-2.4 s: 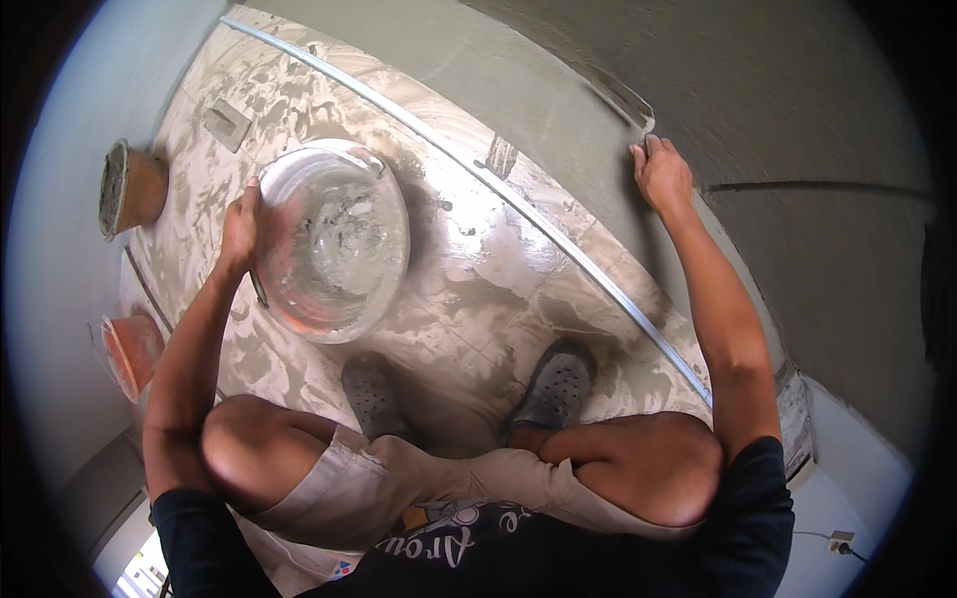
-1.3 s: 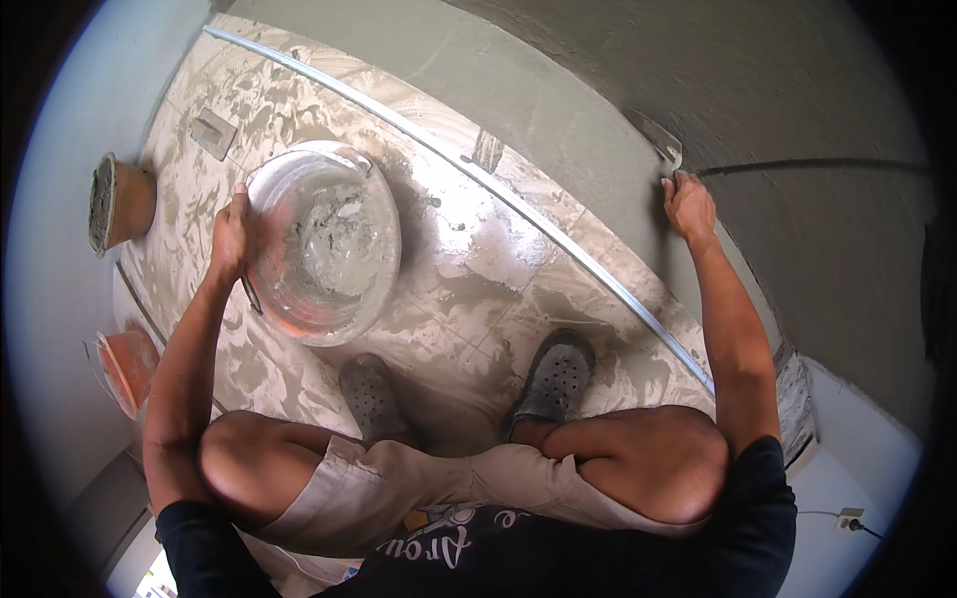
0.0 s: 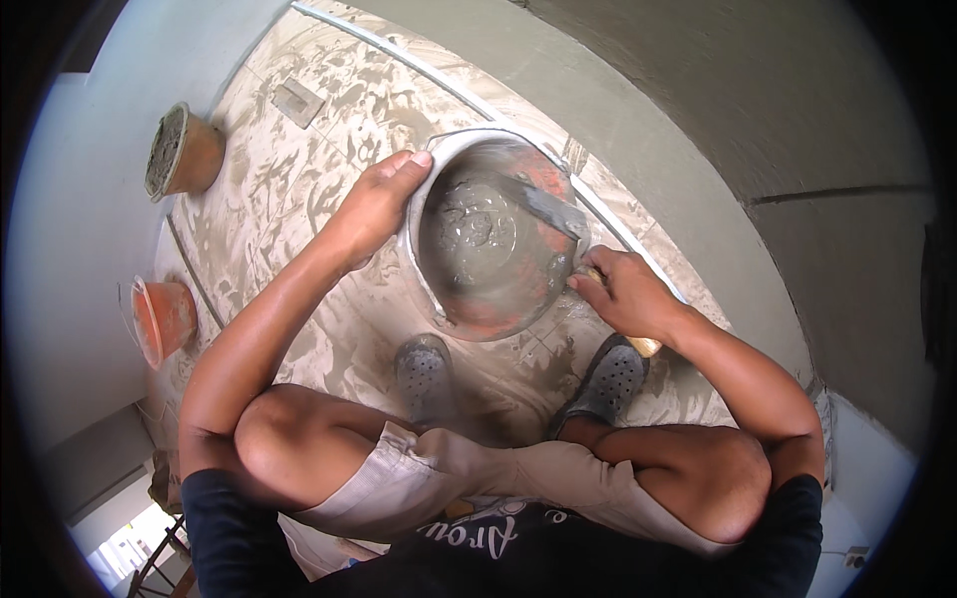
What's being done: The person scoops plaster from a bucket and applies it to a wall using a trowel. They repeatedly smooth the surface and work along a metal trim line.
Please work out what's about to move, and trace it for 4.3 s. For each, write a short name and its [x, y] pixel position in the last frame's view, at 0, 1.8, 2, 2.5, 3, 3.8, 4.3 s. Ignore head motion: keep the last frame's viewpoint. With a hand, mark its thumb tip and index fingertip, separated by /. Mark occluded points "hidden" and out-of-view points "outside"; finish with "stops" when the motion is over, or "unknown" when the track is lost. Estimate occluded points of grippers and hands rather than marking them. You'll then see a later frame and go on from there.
plaster-coated orange bucket with wire handle: [492, 233] [587, 289] [590, 291] [587, 278] [596, 295] [589, 286] [487, 231]
pointed steel trowel with wooden handle: [568, 224] [707, 369] [699, 356] [631, 294] [619, 284] [656, 289] [780, 322]
left hand: [425, 155]/[439, 178] [629, 200]/[609, 215] [656, 208]/[631, 224] [680, 207]/[645, 221] [692, 232]/[657, 249] [671, 215]/[646, 235] [490, 141]/[464, 162]
right hand: [580, 285]/[588, 274] [690, 429]/[707, 415] [707, 418]/[721, 406] [660, 347]/[659, 329] [644, 339]/[652, 315] [676, 333]/[682, 310] [771, 357]/[777, 351]

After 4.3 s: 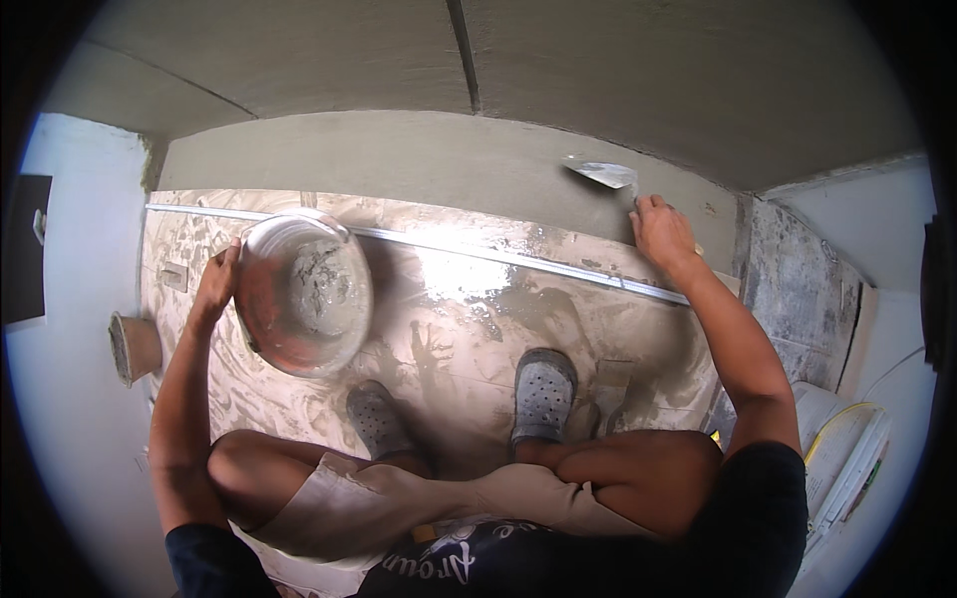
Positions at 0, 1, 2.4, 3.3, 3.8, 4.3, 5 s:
pointed steel trowel with wooden handle: [613, 176] [653, 148] [666, 154] [640, 152] [647, 152] [624, 142] [647, 150]
left hand: [235, 242]/[246, 262] [382, 429]/[360, 382] [293, 384]/[282, 355] stops
right hand: [633, 216]/[640, 205] [674, 173]/[682, 171] [679, 190]/[688, 187] [654, 182]/[663, 182] [659, 183]/[669, 181] [640, 166]/[649, 165] [662, 177]/[671, 175]

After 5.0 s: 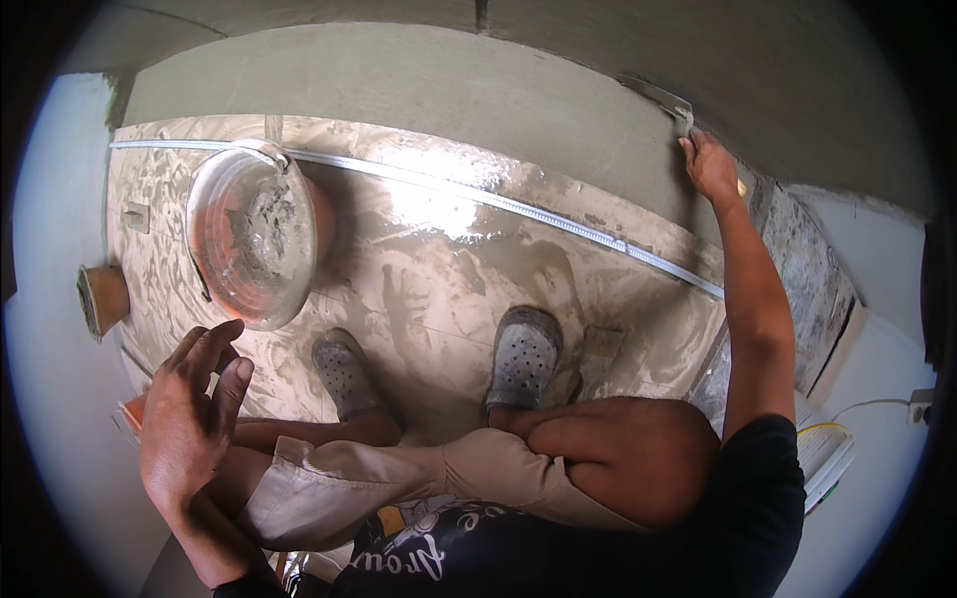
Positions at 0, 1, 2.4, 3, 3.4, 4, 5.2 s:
plaster-coated orange bucket with wire handle: [256, 236] [256, 236] [256, 236] [256, 236] [256, 236] [256, 236] [303, 219]
pointed steel trowel with wooden handle: [671, 106] [634, 90] [611, 75] [635, 73] [638, 73] [607, 50] [303, 256]
left hand: [246, 365]/[235, 330] [242, 366]/[231, 331] [234, 374]/[225, 340] [228, 377]/[218, 345] [203, 375]/[195, 345] [193, 252]/[197, 260] [226, 208]/[227, 233]
right hand: [684, 139]/[692, 138] [648, 125]/[658, 123] [627, 110]/[638, 106] [646, 108]/[659, 108] [652, 107]/[662, 106] [622, 87]/[635, 83] [323, 282]/[362, 288]

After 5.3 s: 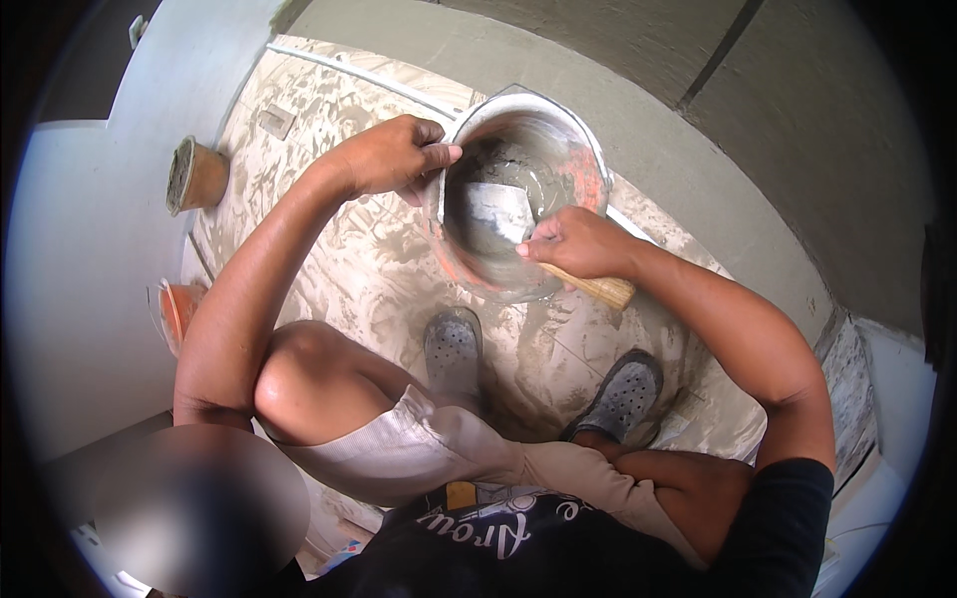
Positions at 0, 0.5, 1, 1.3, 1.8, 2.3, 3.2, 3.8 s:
pointed steel trowel with wooden handle: [505, 220] [548, 195] [741, 166] [728, 148] [718, 137] [732, 141] [756, 167] [750, 163]
right hand: [523, 250]/[547, 265] [600, 244]/[610, 222] [749, 209]/[759, 207] [739, 187]/[748, 188] [730, 171]/[738, 174] [743, 175]/[751, 178] [766, 200]/[774, 204] [758, 197]/[767, 197]

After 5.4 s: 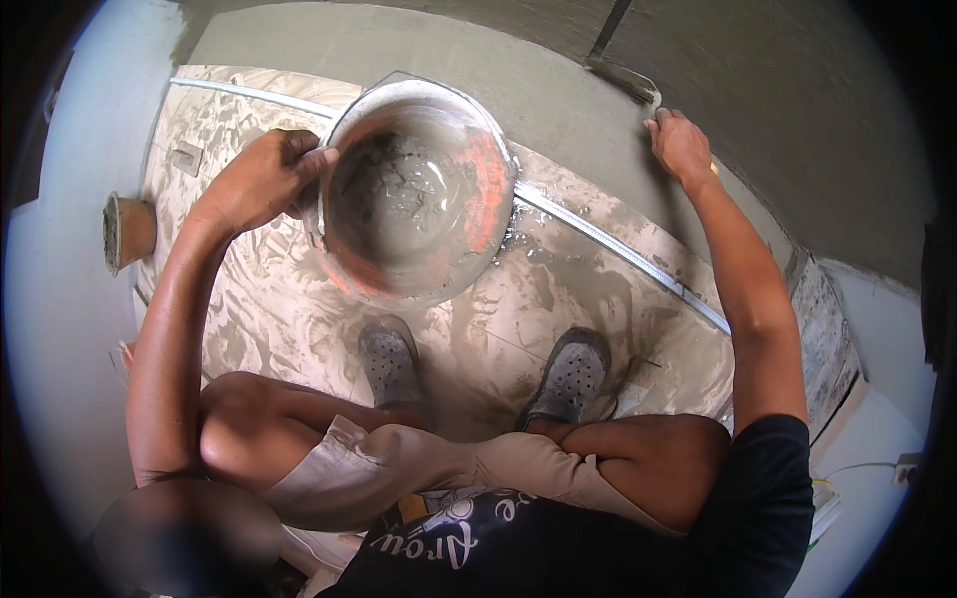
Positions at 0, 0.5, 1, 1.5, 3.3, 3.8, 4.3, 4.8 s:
plaster-coated orange bucket with wire handle: [414, 190] [413, 187] [414, 188] [413, 186] [379, 194] [388, 205] [371, 192] [392, 201]
pointed steel trowel with wooden handle: [637, 88] [645, 91] [638, 90] [648, 102] [527, 257] [405, 164] [433, 156] [409, 191]
left hand: [333, 152]/[316, 169] [332, 147]/[316, 166] [333, 147]/[315, 167] [331, 144]/[317, 163] [296, 166]/[296, 185] [340, 149]/[324, 173] [300, 160]/[299, 179] [337, 152]/[321, 179]
right hand: [651, 121]/[663, 122] [657, 124]/[670, 124] [649, 129]/[662, 125] [655, 142]/[667, 137] [588, 275]/[598, 282] [458, 198]/[458, 177] [512, 196]/[503, 171] [479, 195]/[467, 174]

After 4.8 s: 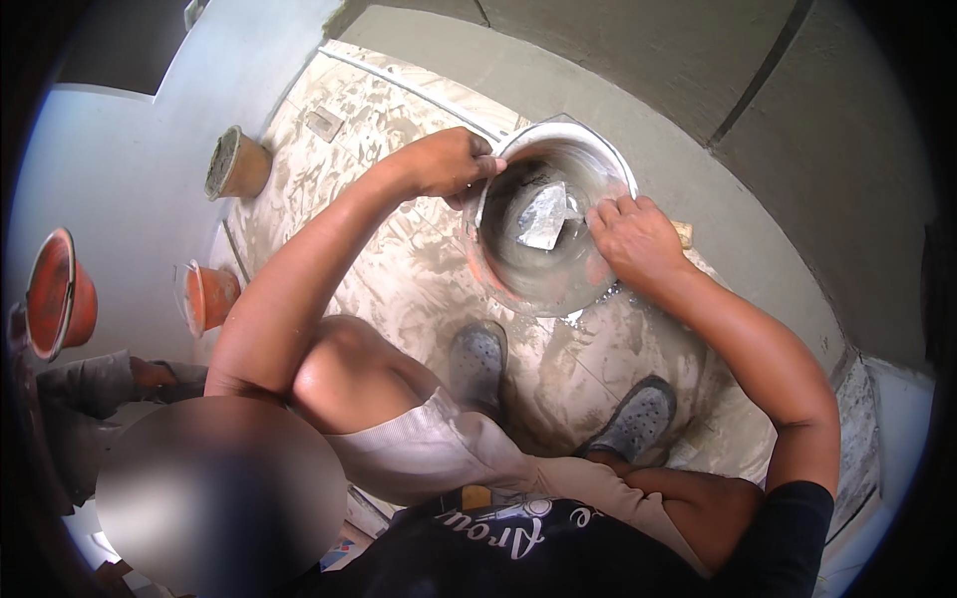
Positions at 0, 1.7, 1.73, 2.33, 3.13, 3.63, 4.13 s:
plaster-coated orange bucket with wire handle: [550, 218] [440, 227] stops
pointed steel trowel with wooden handle: [550, 218] [850, 387] [851, 381] [837, 298] [846, 305] [851, 329] [847, 314]
left hand: [508, 164]/[483, 182] [526, 442]/[542, 393] [529, 442]/[552, 407] [536, 418]/[552, 359] [535, 413]/[552, 360] [538, 410]/[557, 357] [540, 413]/[560, 360]
right hand: [608, 239]/[602, 218] [837, 418]/[841, 420] [839, 414]/[843, 416] [837, 331]/[844, 331] [858, 331]/[856, 334] [853, 359]/[858, 362] [848, 345]/[853, 349]

